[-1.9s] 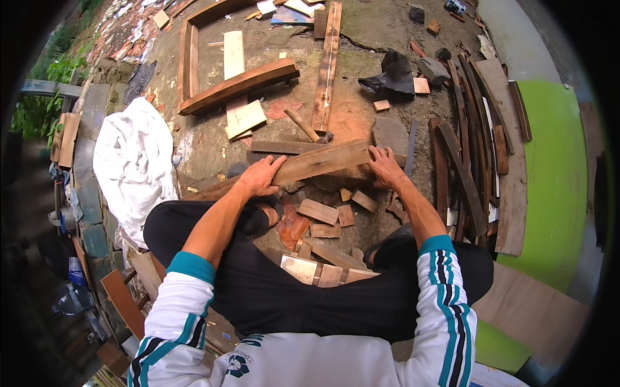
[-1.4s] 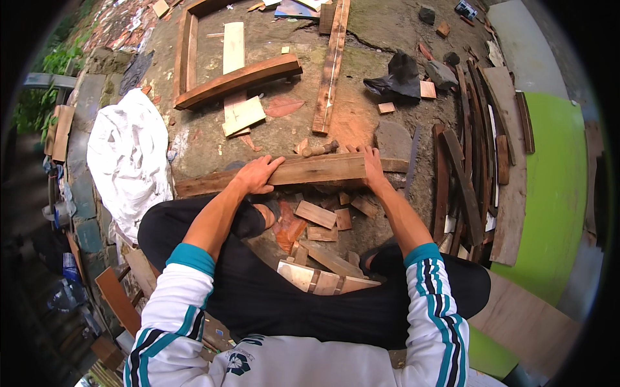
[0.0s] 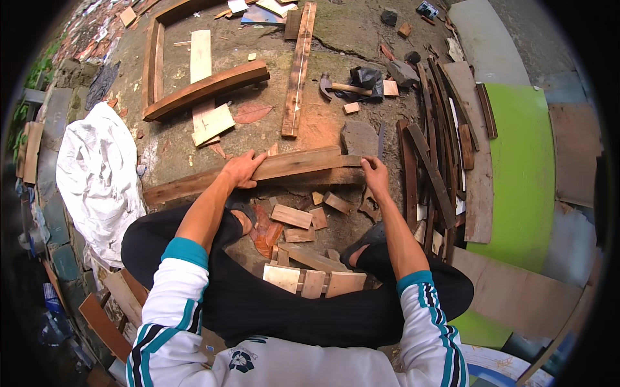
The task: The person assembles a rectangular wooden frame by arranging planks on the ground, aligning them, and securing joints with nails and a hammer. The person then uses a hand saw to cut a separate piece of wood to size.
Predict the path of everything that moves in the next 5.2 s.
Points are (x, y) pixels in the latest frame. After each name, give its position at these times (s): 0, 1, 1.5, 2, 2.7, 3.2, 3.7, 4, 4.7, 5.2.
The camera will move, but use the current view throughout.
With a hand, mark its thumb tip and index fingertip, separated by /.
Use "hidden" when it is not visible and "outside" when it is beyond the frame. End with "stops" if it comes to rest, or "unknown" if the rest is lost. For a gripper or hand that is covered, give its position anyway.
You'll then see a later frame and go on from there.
long brown wooden plank: (247, 172) (298, 160) (297, 168) (295, 161) (279, 155) (274, 162) (287, 164) (273, 163) (280, 164) (272, 162)
hand saw with wooden handle: (379, 158) (379, 158) (379, 158) (381, 164) (396, 157) (394, 137) (425, 187) (431, 199) (428, 202) (437, 189)
thin dark wooden strip: (347, 162) (358, 161) (364, 161) stops
left hand: (253, 185)/(264, 156) (296, 173)/(313, 147) (290, 180)/(308, 153) (280, 176)/(298, 147) (264, 169)/(278, 137) (279, 178)/(294, 139) (290, 177)/(299, 146) (290, 172)/(291, 146) (316, 184)/(308, 150) (301, 164)/(301, 152)
right hand: (362, 161)/(363, 158) (340, 249)/(349, 243) (316, 244)/(327, 238) (359, 203)/(366, 195) (384, 168)/(393, 168) (422, 150)/(424, 168) (439, 215)/(438, 216) (437, 218)/(439, 219) (428, 220)/(433, 220) (429, 208)/(435, 213)

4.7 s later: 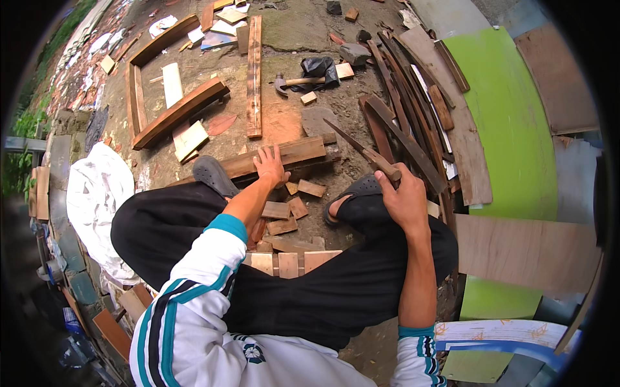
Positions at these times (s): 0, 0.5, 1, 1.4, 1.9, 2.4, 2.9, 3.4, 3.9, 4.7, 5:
long brown wooden plank: (250, 164) (244, 164) (241, 146) (246, 151) (247, 155) (241, 159) (240, 158) (238, 159) (241, 156) (246, 154) (250, 155)
hand saw with wooden handle: (364, 151) (362, 133) (392, 135) (378, 141) (364, 133) (358, 132) (349, 123) (328, 139) (309, 161) (310, 166) (311, 157)
left hand: (287, 176)/(273, 146) (272, 160)/(269, 150) (264, 149)/(261, 141) (266, 155)/(263, 141) (262, 166)/(266, 146) (260, 165)/(269, 142) (262, 160)/(268, 145) (268, 164)/(268, 144) (294, 141)/(281, 140) (298, 139)/(286, 140) (296, 140)/(289, 142)
right hand: (378, 173)/(389, 174) (369, 158)/(383, 164) (394, 158)/(404, 163) (381, 161)/(394, 166) (373, 156)/(388, 162) (372, 156)/(386, 159) (364, 148)/(377, 149) (344, 168)/(351, 169) (304, 196)/(315, 202) (304, 212)/(318, 195) (303, 216)/(312, 199)

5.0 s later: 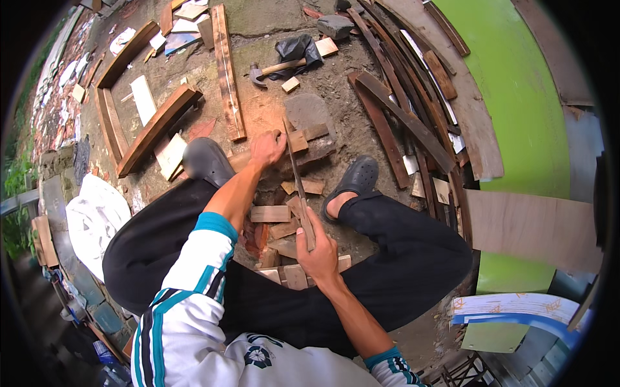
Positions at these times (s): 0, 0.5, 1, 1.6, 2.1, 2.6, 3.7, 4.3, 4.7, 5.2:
hand saw with wooden handle: (296, 177) (296, 171) (295, 173) (293, 159) (293, 158) (291, 162) (296, 172) (288, 127) (296, 165) (295, 169)
right hand: (301, 232)/(309, 210) (301, 224)/(308, 202) (299, 231)/(309, 206) (295, 209)/(304, 184) (295, 196)/(305, 170) (297, 202)/(301, 186) (301, 212)/(303, 198) (294, 171)/(297, 161) (305, 217)/(308, 203) (303, 209)/(306, 196)

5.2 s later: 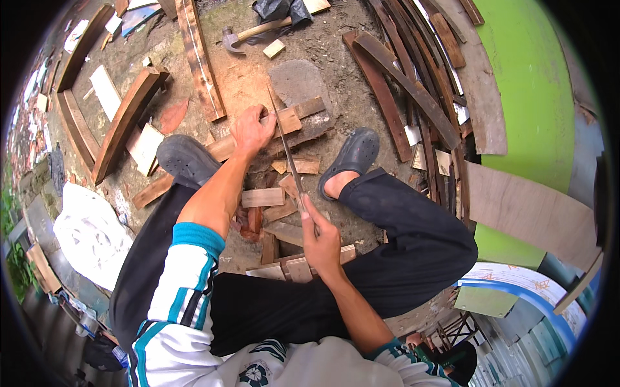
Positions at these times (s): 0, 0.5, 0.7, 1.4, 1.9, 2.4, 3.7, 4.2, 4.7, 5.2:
hand saw with wooden handle: (290, 160) (278, 120) (281, 138) (276, 111) (277, 113) (282, 141) (282, 145) (294, 172) (289, 154) (279, 114)
right hand: (303, 208)/(304, 189) (291, 175)/(291, 161) (297, 190)/(298, 173) (290, 164)/(293, 149) (289, 163)/(293, 151) (297, 189)/(299, 171) (296, 199)/(298, 181) (308, 226)/(308, 206) (305, 207)/(305, 189) (293, 157)/(295, 145)

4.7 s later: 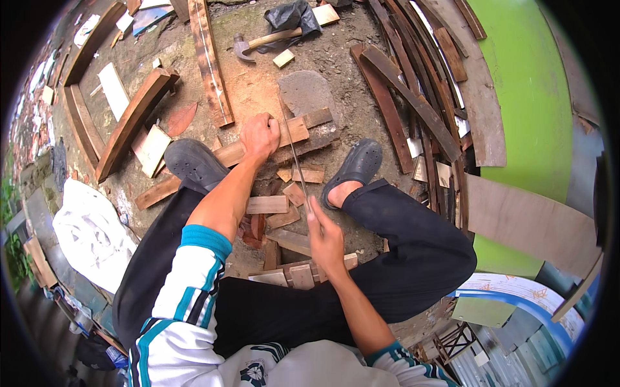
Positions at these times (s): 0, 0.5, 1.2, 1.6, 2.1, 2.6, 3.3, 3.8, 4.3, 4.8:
hand saw with wooden handle: (297, 163) (290, 123) (300, 176) (302, 176) (292, 141) (289, 118) (303, 180) (293, 140) (289, 117) (291, 139)
right hand: (312, 215)/(312, 198) (302, 165)/(304, 154) (317, 233)/(319, 214) (315, 221)/(316, 203) (307, 193)/(310, 177) (299, 169)/(302, 155) (314, 223)/(317, 206) (307, 198)/(309, 182) (300, 170)/(301, 157) (303, 188)/(306, 173)

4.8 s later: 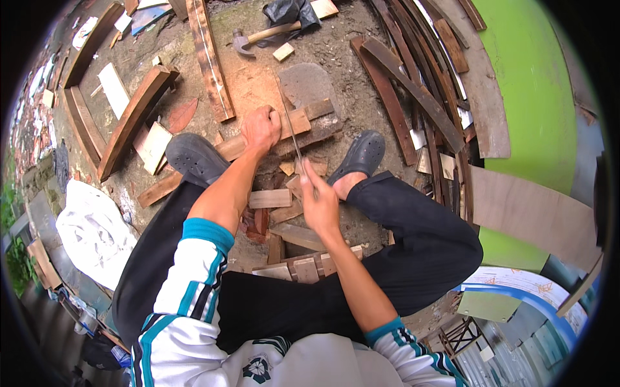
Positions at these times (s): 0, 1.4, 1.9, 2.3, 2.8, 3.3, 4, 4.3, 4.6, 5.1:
long brown wooden plank: (227, 149) (230, 149) (230, 150) (230, 150) (231, 150) (230, 152) (229, 147) (227, 154) (226, 153) (218, 159)
hand saw with wooden handle: (292, 131) (290, 129) (292, 125) (289, 118) (291, 121) (302, 161) (351, 226) (411, 190) (402, 181) (399, 191)
left hand: (275, 112)/(272, 115) (278, 125)/(276, 126) (275, 121)/(272, 124) (273, 124)/(271, 125) (274, 126)/(271, 125) (272, 126)/(271, 126) (277, 107)/(268, 108) (315, 164)/(313, 134) (285, 149)/(280, 119) (275, 142)/(275, 116)
right hand: (306, 180)/(308, 165) (295, 197)/(309, 169) (305, 196)/(311, 171) (299, 178)/(302, 155) (300, 186)/(305, 159) (318, 229)/(319, 204) (368, 299)/(377, 272) (412, 252)/(426, 219) (408, 246)/(415, 212) (402, 251)/(410, 212)

